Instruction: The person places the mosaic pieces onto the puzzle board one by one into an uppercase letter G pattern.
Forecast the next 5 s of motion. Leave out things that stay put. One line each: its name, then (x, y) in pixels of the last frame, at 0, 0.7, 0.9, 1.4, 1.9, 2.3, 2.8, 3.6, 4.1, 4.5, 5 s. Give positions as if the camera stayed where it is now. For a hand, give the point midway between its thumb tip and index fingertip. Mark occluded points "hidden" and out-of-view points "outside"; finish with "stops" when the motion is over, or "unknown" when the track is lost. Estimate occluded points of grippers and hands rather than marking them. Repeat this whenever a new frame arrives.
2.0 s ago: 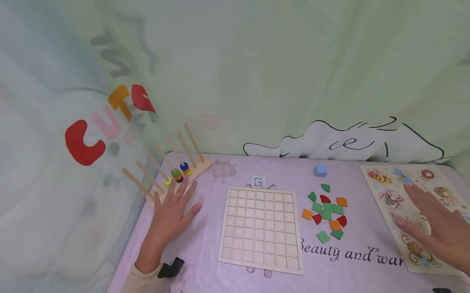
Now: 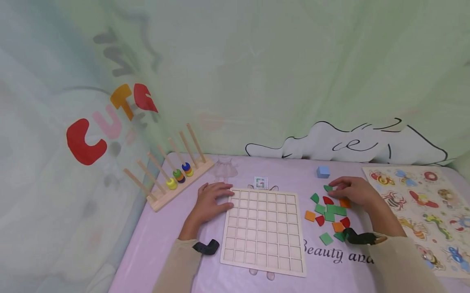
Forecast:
green quarter-circle mosaic piece: (328, 188) (331, 188) (331, 188) (331, 188) (331, 188) (329, 188) (314, 192) (293, 197) (280, 199) (273, 198) (270, 204)
right hand: (340, 190) (341, 191) (342, 191) (342, 190) (342, 190) (339, 188) (323, 189) (301, 196) (289, 199) (283, 197) (280, 203)

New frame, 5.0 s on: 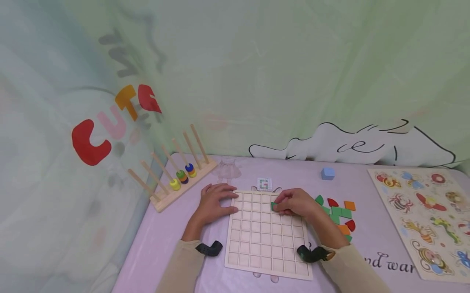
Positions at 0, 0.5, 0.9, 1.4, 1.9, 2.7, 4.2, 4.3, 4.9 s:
right hand: (284, 204) (285, 207) (286, 208) (286, 208) (286, 207) (340, 198) (359, 203) stops

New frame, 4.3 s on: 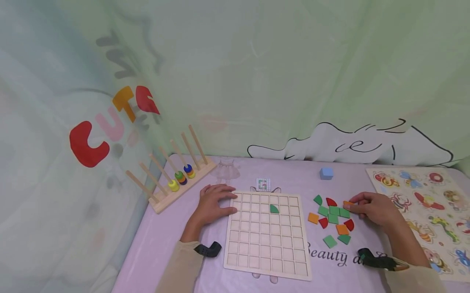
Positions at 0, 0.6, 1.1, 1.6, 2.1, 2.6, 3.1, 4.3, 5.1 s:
orange square mosaic piece: (348, 206) (348, 206) (347, 207) (348, 207) (347, 207) (346, 207) (347, 207) (286, 203) (265, 207)
right hand: (357, 203) (356, 202) (355, 205) (355, 205) (354, 205) (354, 206) (355, 207) (297, 201) (276, 203)

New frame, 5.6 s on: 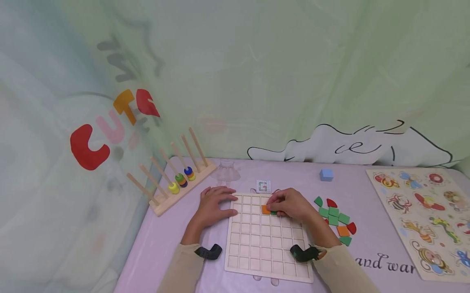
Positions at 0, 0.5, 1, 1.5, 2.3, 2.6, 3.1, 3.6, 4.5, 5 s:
right hand: (277, 206) (277, 207) (277, 207) (277, 207) (280, 206) (290, 204) (322, 201) (334, 208) (334, 212) (337, 213)

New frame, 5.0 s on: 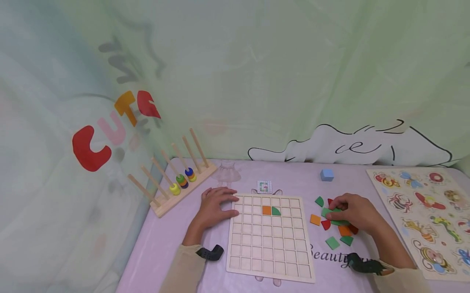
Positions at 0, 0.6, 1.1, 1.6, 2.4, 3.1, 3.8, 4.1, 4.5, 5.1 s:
green square mosaic piece: (325, 212) (327, 212) (327, 212) (325, 212) (287, 207) (258, 207) stops
right hand: (338, 212) (339, 214) (340, 214) (337, 212) (298, 206) (270, 206) stops

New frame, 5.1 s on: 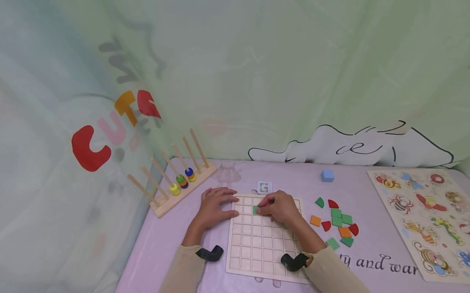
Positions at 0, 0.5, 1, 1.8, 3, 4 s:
right hand: (269, 209) (270, 208) (299, 199) (329, 200) stops

